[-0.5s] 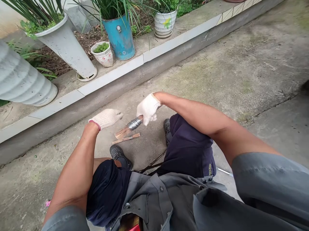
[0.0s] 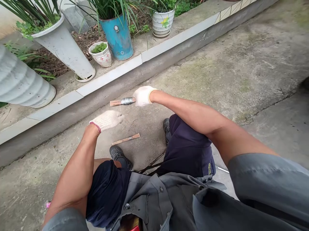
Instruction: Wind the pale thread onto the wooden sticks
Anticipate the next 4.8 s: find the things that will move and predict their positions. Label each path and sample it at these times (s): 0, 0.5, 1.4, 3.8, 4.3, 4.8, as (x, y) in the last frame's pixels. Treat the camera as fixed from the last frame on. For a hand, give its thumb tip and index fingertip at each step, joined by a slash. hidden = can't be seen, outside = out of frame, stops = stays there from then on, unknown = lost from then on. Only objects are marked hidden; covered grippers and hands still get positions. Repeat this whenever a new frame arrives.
wooden stick with thick spool of pale thread: (126, 101) (127, 119) (118, 100) hidden (115, 114) hidden
thin flat wooden stick: (126, 139) (126, 138) (126, 140) (128, 146) (127, 145) (127, 143)
right hand: (138, 108)/(141, 104) (139, 124)/(143, 118) (128, 109)/(133, 107) unknown

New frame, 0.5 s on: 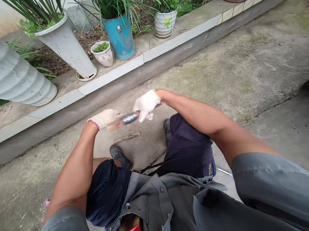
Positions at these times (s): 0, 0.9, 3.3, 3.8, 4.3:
wooden stick with thick spool of pale thread: (128, 119) (119, 99) hidden (117, 113) hidden
thin flat wooden stick: (127, 138) (127, 139) (129, 146) (128, 144) (128, 142)
right hand: (140, 123)/(145, 118) (130, 109)/(134, 106) unknown

